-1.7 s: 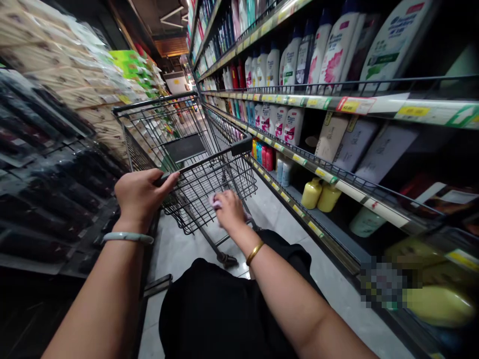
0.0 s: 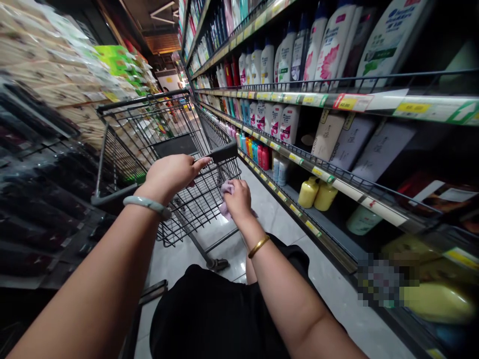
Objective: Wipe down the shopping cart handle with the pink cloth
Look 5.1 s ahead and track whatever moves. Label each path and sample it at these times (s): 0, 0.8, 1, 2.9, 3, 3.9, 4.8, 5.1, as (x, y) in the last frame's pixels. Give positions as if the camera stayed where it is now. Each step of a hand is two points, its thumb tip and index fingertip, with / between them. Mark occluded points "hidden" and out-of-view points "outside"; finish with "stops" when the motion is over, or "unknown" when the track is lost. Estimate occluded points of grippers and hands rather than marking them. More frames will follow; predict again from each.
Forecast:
black wire shopping cart: (178, 165) (170, 166) (171, 165) (167, 172) (167, 172) (170, 168) (161, 177) (161, 177)
pink cloth: (226, 195) (234, 194) (236, 195) (243, 205) (242, 201) (246, 205) (233, 209) (226, 195)
left hand: (210, 159)/(193, 177) (207, 162)/(189, 180) (206, 163)/(188, 180) (203, 176)/(179, 193) (203, 175)/(180, 193) (205, 169)/(184, 186) (176, 193)/(152, 208) (171, 196)/(148, 210)
right hand: (230, 194)/(227, 185) (237, 190)/(239, 179) (240, 191)/(242, 181) (241, 182)/(239, 183) (242, 174)/(240, 174) (246, 186)/(245, 188) (232, 184)/(230, 183) (227, 174)/(227, 169)

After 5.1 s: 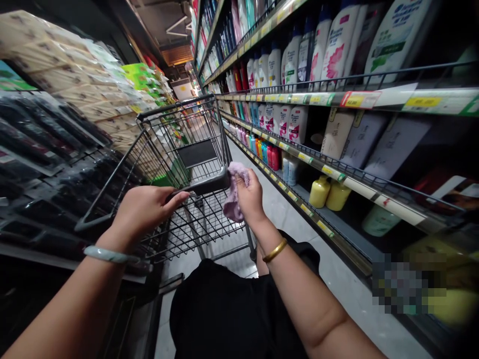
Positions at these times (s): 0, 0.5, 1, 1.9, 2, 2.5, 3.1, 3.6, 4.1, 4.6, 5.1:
black wire shopping cart: (180, 177) (183, 176) (181, 176) (184, 170) (183, 167) (187, 169) (191, 166) (186, 170) stops
pink cloth: (235, 193) (236, 194) (227, 200) (204, 180) (182, 183) (213, 187) (222, 195) (216, 194) (209, 192) (214, 193) (220, 203)
left hand: (188, 193)/(170, 206) (185, 195)/(168, 206) (161, 194)/(153, 207) (175, 181)/(180, 201) (177, 182)/(179, 203) (167, 184)/(178, 197) (204, 171)/(195, 180) (197, 176)/(189, 190) (194, 179)/(188, 191) stops
right hand: (236, 174)/(236, 170) (236, 179)/(237, 177) (228, 185)/(229, 181) (205, 184)/(200, 175) (192, 188)/(183, 180) (210, 185)/(212, 179) (222, 185)/(225, 180) (216, 185)/(221, 180) (208, 189)/(212, 182) (215, 192)/(217, 185) (220, 194)/(221, 187)

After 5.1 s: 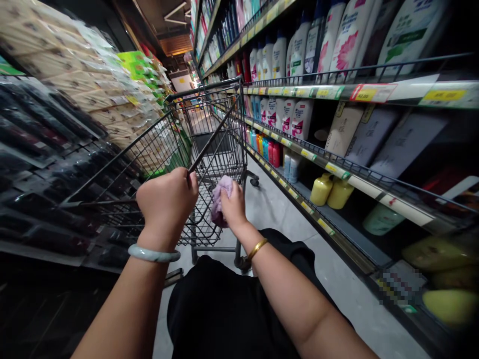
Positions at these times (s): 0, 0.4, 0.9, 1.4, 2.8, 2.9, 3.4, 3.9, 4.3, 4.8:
black wire shopping cart: (189, 165) (183, 165) (183, 164) (191, 163) (200, 161) (201, 159) (194, 160) (199, 157) stops
pink cloth: (221, 198) (217, 207) (208, 216) (206, 215) (197, 190) (192, 184) (196, 167) (213, 177) (197, 167) (198, 160)
left hand: (192, 174)/(184, 185) (187, 174)/(179, 183) (176, 175)/(169, 185) (175, 176)/(165, 180) (165, 183)/(158, 184) (177, 170)/(170, 167) (175, 171)/(175, 187) (186, 165)/(177, 187) stops
right hand: (221, 189)/(222, 183) (218, 194)/(219, 189) (209, 204)/(208, 199) (205, 204)/(206, 196) (196, 189)/(197, 178) (192, 185)/(193, 174) (188, 179)/(194, 161) (217, 179)/(225, 166) (198, 176)/(203, 161) (200, 171)/(204, 156)

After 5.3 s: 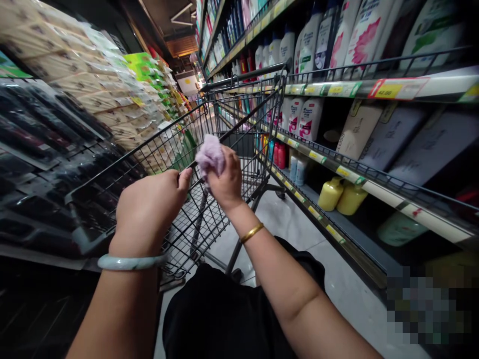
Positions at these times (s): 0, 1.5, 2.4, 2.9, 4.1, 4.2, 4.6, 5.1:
black wire shopping cart: (202, 160) (204, 163) (196, 172) (196, 171) (193, 172) (192, 173) stops
pink cloth: (210, 157) (211, 195) (201, 213) (212, 215) (234, 201) (235, 201) (237, 203) (229, 190)
left hand: (190, 172)/(178, 194) (185, 169)/(174, 186) (180, 169)/(172, 181) (181, 168)/(172, 182) (157, 179)/(147, 194) (154, 179)/(145, 194) (140, 185)/(132, 207) (206, 144)/(199, 152)
right hand: (211, 164)/(218, 148) (213, 201)/(217, 183) (204, 217)/(202, 205) (211, 214)/(211, 201) (237, 193)/(243, 185) unknown

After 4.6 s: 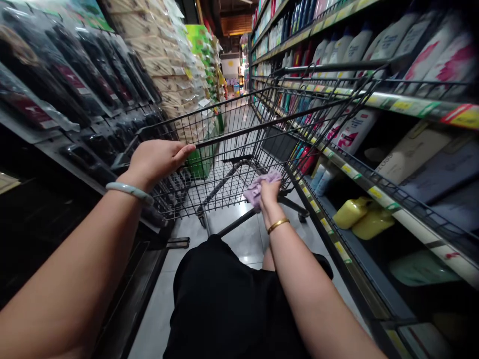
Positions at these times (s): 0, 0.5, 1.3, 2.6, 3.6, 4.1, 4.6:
black wire shopping cart: (232, 150) (235, 151) (238, 158) (224, 165) (217, 167) (217, 169) (220, 170)
pink cloth: (260, 189) (258, 174) (266, 163) (281, 154) (304, 164) (331, 154) (290, 185)
left hand: (196, 145)/(179, 163) (259, 124)/(246, 131) (244, 128)/(229, 145) (224, 127)/(215, 149) (262, 129)/(251, 157) stops
right hand: (263, 179)/(273, 173) (258, 179)/(259, 169) (263, 167)/(265, 153) (278, 158)/(277, 150) (310, 162)/(310, 150) (335, 154)/(337, 140) (292, 188)/(287, 179)

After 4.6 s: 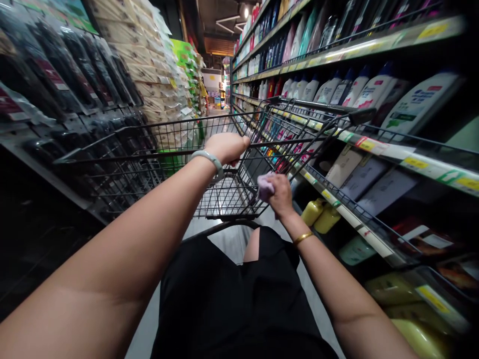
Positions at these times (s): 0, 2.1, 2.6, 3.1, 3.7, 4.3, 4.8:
black wire shopping cart: (210, 172) (194, 174) (188, 177) (187, 172) (193, 169) (198, 158) (197, 160)
pink cloth: (265, 186) (263, 154) (256, 155) (282, 156) (285, 157) (280, 132) (289, 117)
left hand: (245, 141)/(237, 161) (241, 143)/(226, 164) (225, 144)/(208, 168) (219, 145)/(205, 168) (219, 141)/(206, 161) (263, 137)/(253, 146) (260, 140)/(250, 152)
right hand: (266, 189)/(263, 182) (250, 158)/(253, 159) (246, 154)/(245, 153) (257, 147)/(258, 150) (258, 138)/(277, 152) (274, 132)/(284, 130) (280, 129)/(283, 131)

